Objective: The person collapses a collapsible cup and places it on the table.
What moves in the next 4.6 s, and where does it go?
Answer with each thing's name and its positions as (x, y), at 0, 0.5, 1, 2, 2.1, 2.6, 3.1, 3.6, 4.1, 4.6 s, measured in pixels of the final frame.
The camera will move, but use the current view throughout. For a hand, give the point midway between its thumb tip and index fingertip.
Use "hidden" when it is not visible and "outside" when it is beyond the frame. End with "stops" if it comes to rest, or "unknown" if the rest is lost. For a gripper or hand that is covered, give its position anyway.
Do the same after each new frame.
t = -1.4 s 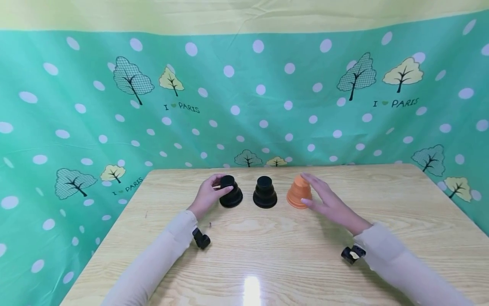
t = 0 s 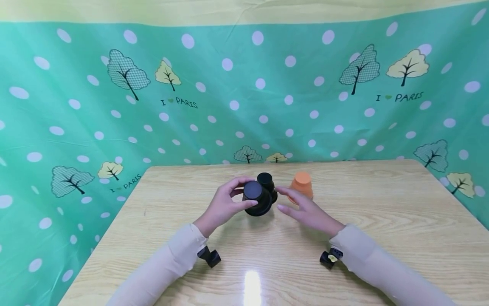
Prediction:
black collapsible cup: (256, 198) (265, 200) (267, 200) (269, 202) (269, 205) (270, 210) (270, 210) (271, 205) (271, 206) (272, 202)
left hand: (253, 192) (263, 200) (264, 201) (265, 193) (263, 189) (266, 196) stops

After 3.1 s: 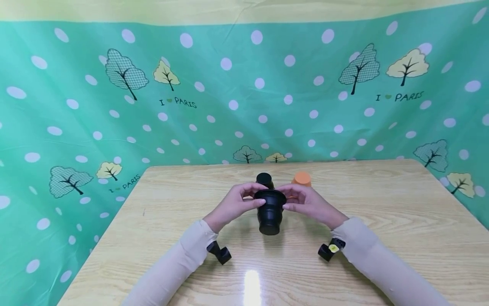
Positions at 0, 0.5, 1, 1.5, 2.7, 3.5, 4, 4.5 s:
black collapsible cup: (270, 211) (270, 205) (270, 207) (272, 202) (278, 198) (274, 195) (276, 203) (281, 194)
left hand: (265, 197) (263, 194) (264, 195) (265, 194) (269, 187) (267, 182) (273, 190) (269, 182)
right hand: (277, 199) (273, 192) (272, 193) (274, 193) (281, 185) (280, 188) (276, 193) (282, 186)

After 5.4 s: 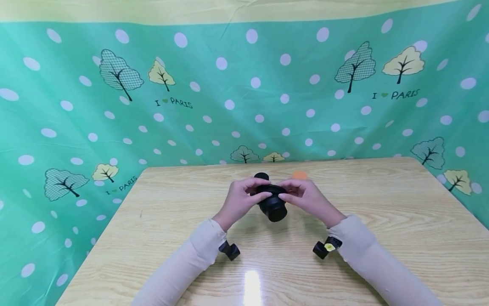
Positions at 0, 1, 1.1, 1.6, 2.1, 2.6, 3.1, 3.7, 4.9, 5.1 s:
black collapsible cup: (273, 202) (276, 191) (276, 191) (276, 191) (276, 201) (272, 201) (275, 195) stops
right hand: (275, 192) (282, 183) (282, 182) (281, 182) (275, 191) (275, 197) (279, 191) stops

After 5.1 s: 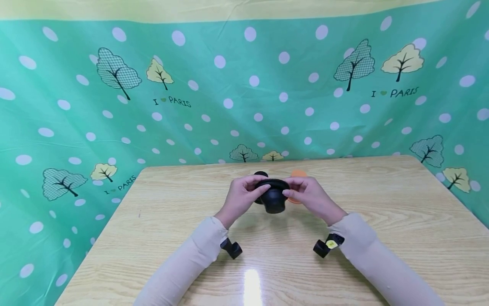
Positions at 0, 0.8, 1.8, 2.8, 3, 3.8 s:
left hand: (267, 183) (271, 192) (268, 196) (268, 186) stops
right hand: (278, 188) (276, 188) (273, 196) (278, 186) (278, 187) (270, 198)

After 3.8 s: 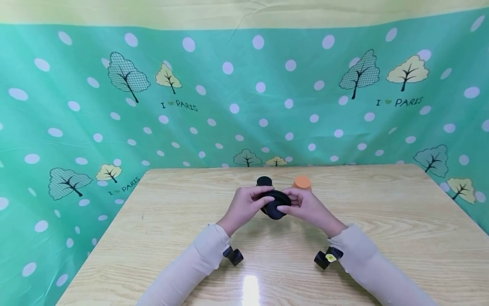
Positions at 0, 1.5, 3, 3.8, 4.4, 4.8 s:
right hand: (275, 203) (276, 203) (275, 202) (281, 194) (280, 197) (279, 197)

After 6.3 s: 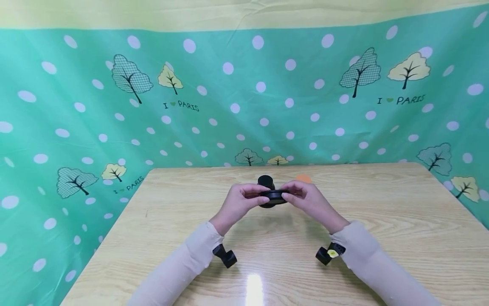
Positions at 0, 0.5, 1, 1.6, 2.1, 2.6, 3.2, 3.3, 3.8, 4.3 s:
black collapsible cup: (275, 196) (275, 196) (276, 191) (268, 194) (264, 196) (252, 193) (237, 192) (236, 191) stops
left hand: (267, 196) (266, 197) (259, 185) (264, 193) (261, 196) (249, 193) (233, 191) (232, 190) stops
right hand: (278, 194) (276, 192) (276, 188) (271, 194) (269, 195) (269, 194) (267, 189) stops

